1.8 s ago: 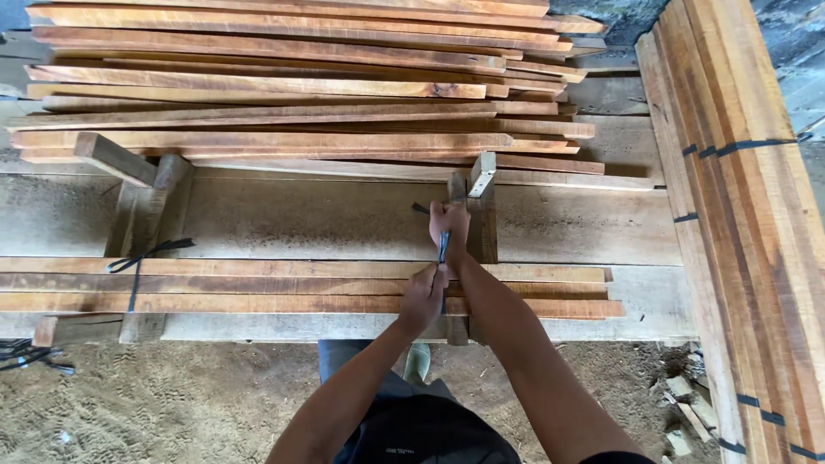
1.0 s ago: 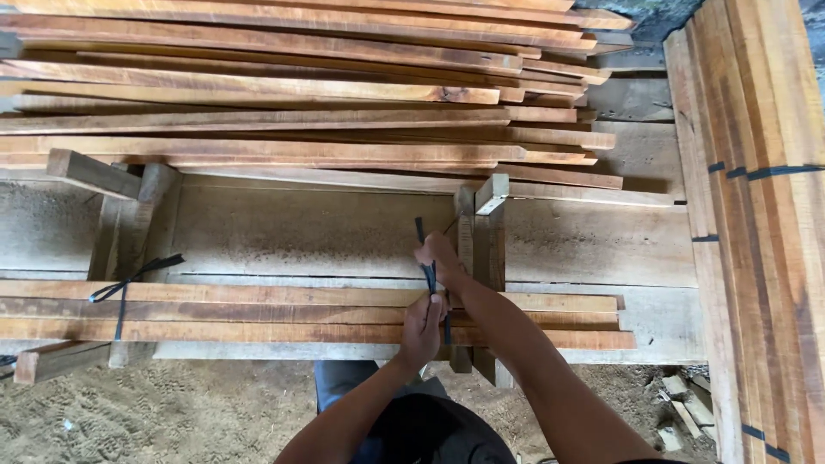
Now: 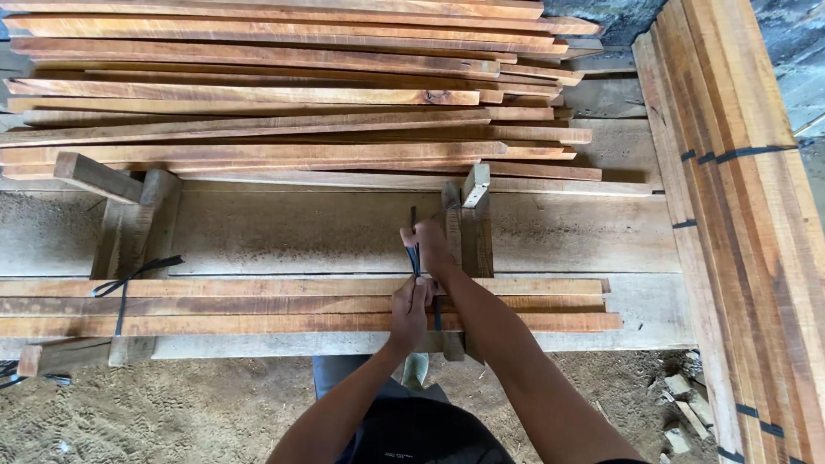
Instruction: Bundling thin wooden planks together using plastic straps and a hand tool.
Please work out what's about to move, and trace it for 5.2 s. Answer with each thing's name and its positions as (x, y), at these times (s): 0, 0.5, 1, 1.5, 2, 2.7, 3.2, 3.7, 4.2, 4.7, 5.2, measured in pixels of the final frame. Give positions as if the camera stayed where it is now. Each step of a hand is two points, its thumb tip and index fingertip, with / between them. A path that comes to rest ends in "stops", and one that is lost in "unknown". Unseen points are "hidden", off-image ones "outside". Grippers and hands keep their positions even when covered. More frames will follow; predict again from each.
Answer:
black plastic strap: (416, 267) (421, 267) (425, 269) (414, 267) (418, 266) (426, 269) (421, 268) (420, 264) (434, 277) stops
left hand: (416, 275)/(429, 302) (418, 271)/(428, 297) (419, 280)/(426, 303) (414, 272)/(428, 296) (415, 273)/(429, 297) (423, 278)/(431, 301) (425, 277)/(430, 295) (418, 273)/(428, 297) (430, 253)/(426, 275) (411, 236)/(423, 245) (422, 271)/(414, 285)
right hand: (405, 229)/(419, 248) (407, 231)/(416, 248) (417, 221)/(424, 245) (408, 228)/(416, 246) (407, 225)/(418, 245) (411, 223)/(419, 245) (407, 226)/(418, 248) (416, 217)/(425, 237) (457, 234)/(461, 247) (441, 286)/(439, 287) (441, 284)/(443, 283)

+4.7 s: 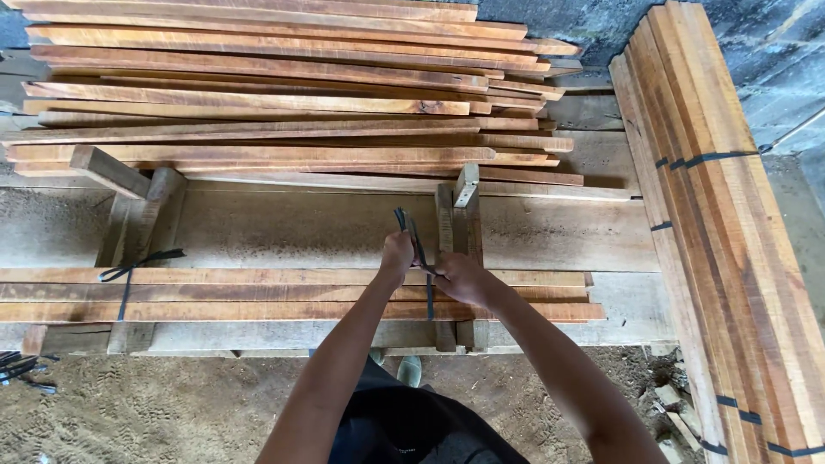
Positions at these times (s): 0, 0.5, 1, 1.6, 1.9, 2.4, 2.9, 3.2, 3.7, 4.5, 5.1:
black plastic strap: (427, 269) (427, 270) (428, 266) (433, 262) (437, 250) (430, 246) (429, 263) stops
left hand: (406, 235)/(418, 243) (416, 266)/(409, 281) (422, 261)/(420, 272) (436, 250)/(433, 256) (436, 260)/(434, 251) (436, 260)/(432, 253) (433, 259)/(425, 261) (436, 257)/(429, 259) (435, 269)/(415, 255) (426, 266)/(404, 262) (421, 266)/(422, 262)
right hand: (434, 279)/(433, 281) (435, 278)/(437, 278) (436, 278)/(435, 279) (467, 254)/(463, 257) (458, 233)/(449, 238) (417, 214)/(414, 227) (433, 264)/(425, 254) (435, 261)/(429, 253) (434, 264)/(427, 256) (430, 268)/(432, 266) (434, 261)/(427, 264)

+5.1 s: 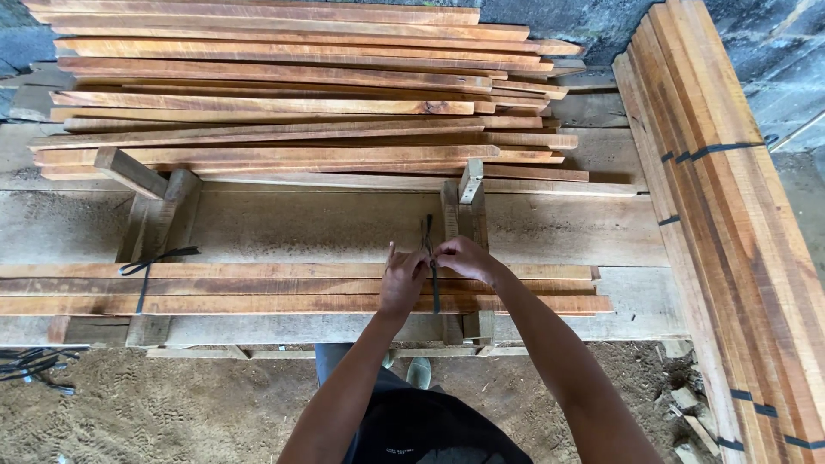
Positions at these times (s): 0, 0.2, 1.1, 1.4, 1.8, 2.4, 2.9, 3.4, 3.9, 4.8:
black plastic strap: (432, 264) (432, 263) (431, 265) (431, 268) (432, 266) (434, 265) (435, 265) (433, 268) (436, 273) (452, 247)
left hand: (426, 267)/(426, 263) (427, 269)/(429, 262) (426, 268)/(423, 268) (429, 277)/(424, 277) (437, 272)/(424, 277) (439, 264)/(426, 270) (438, 267)/(432, 276) (435, 273)/(428, 284) (437, 273)/(429, 288) (359, 257)/(353, 264)
right hand: (439, 262)/(432, 265) (439, 263)/(433, 265) (436, 264)/(434, 260) (437, 256)/(436, 254) (440, 252)/(441, 250) (441, 249)/(440, 246) (443, 249)/(444, 246) (427, 225)/(440, 246) (415, 240)/(431, 248) (392, 261)/(412, 275)

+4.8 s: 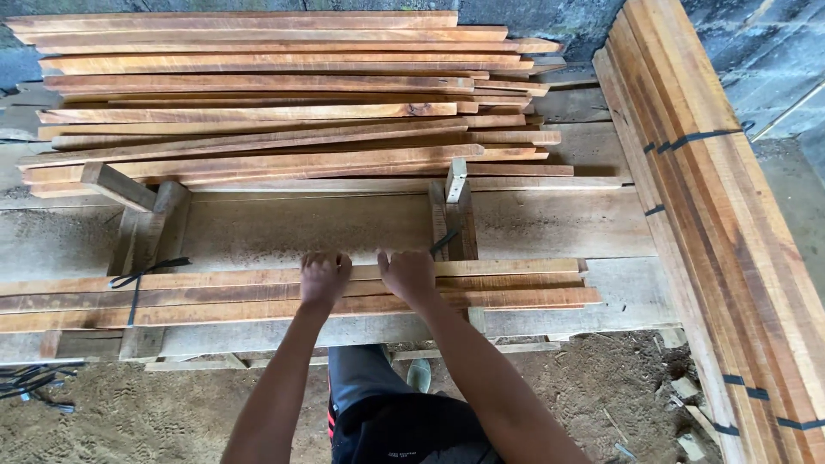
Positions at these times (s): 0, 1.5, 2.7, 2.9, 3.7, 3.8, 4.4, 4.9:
bundle of thin wooden planks: (299, 294) (213, 307) (223, 298) (217, 290) (223, 258) (220, 258) (222, 261) (206, 256)
left hand: (345, 257)/(340, 263) (308, 306)/(310, 275) (199, 308)/(202, 266) (188, 287)/(198, 258) (226, 239)/(218, 222) (259, 247)/(253, 224) (193, 275)/(170, 237) (185, 272)/(155, 239)
right hand: (377, 259)/(397, 273) (353, 288)/(369, 258) (357, 307)/(363, 251) (345, 290)/(363, 247) (318, 235)/(345, 218) (267, 243)/(290, 223) (317, 277)/(337, 240) (326, 271)/(339, 235)

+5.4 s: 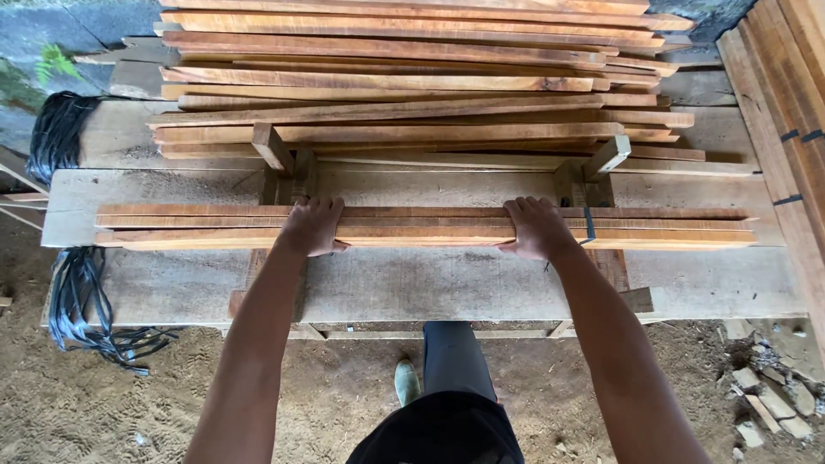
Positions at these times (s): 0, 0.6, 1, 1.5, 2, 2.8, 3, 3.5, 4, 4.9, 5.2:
bundle of thin wooden planks: (425, 227) (423, 227) (424, 226) (429, 226) (421, 229) (436, 230) (449, 230) (453, 232) (464, 233) stops
left hand: (342, 249)/(336, 207) (344, 248)/(332, 210) (348, 248)/(335, 208) (395, 253)/(377, 206) (468, 251)/(462, 211) (473, 249)/(465, 209) (477, 251)/(467, 211) (481, 252)/(470, 214) (571, 255)/(560, 215) stops
right hand: (501, 247)/(507, 210) (497, 245)/(507, 209) (495, 247)/(507, 209) (497, 246)/(508, 209) (494, 249)/(503, 212) (612, 251)/(606, 207) (668, 249)/(679, 209) (664, 252)/(677, 218) (673, 252)/(682, 217) (677, 254)/(696, 211) (685, 246)/(702, 215)

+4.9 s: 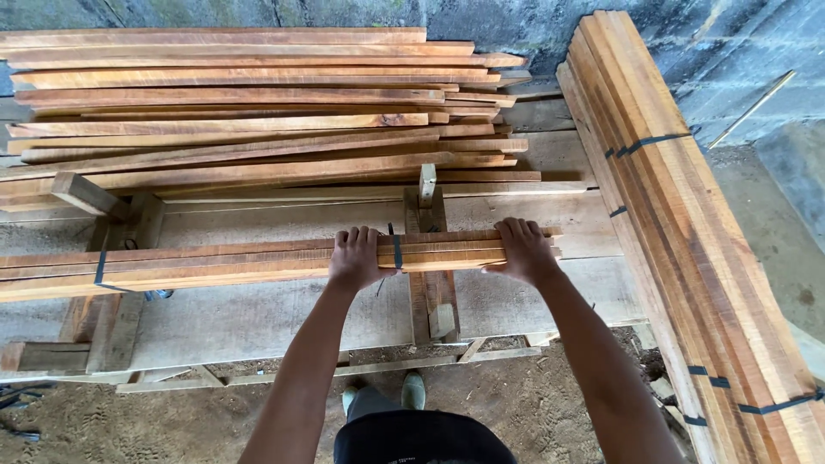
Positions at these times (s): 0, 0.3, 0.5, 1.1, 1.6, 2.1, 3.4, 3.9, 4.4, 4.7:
bundle of thin wooden planks: (263, 262) (261, 262) (260, 262) (260, 263) (261, 263) (246, 268) (231, 266) (228, 266) (239, 263) (235, 265)
black plastic strap: (397, 251) (396, 253) (396, 253) (397, 253) (396, 254) (393, 255) (375, 257) stops
left hand: (391, 274)/(371, 239) (390, 277)/(371, 241) (391, 276)/(370, 241) (392, 277)/(370, 242) (390, 276)/(370, 241) (369, 278)/(361, 237) (245, 284)/(215, 250) (243, 284)/(213, 250) (242, 286)/(220, 249) (231, 288)/(220, 249)
right hand: (489, 270)/(498, 228) (492, 262)/(499, 232) (493, 265)/(500, 233) (486, 270)/(499, 234) (437, 274)/(449, 238) (432, 272)/(444, 238) (283, 283)/(297, 246) (284, 282)/(295, 246) (279, 281)/(294, 243) (278, 286)/(296, 246)

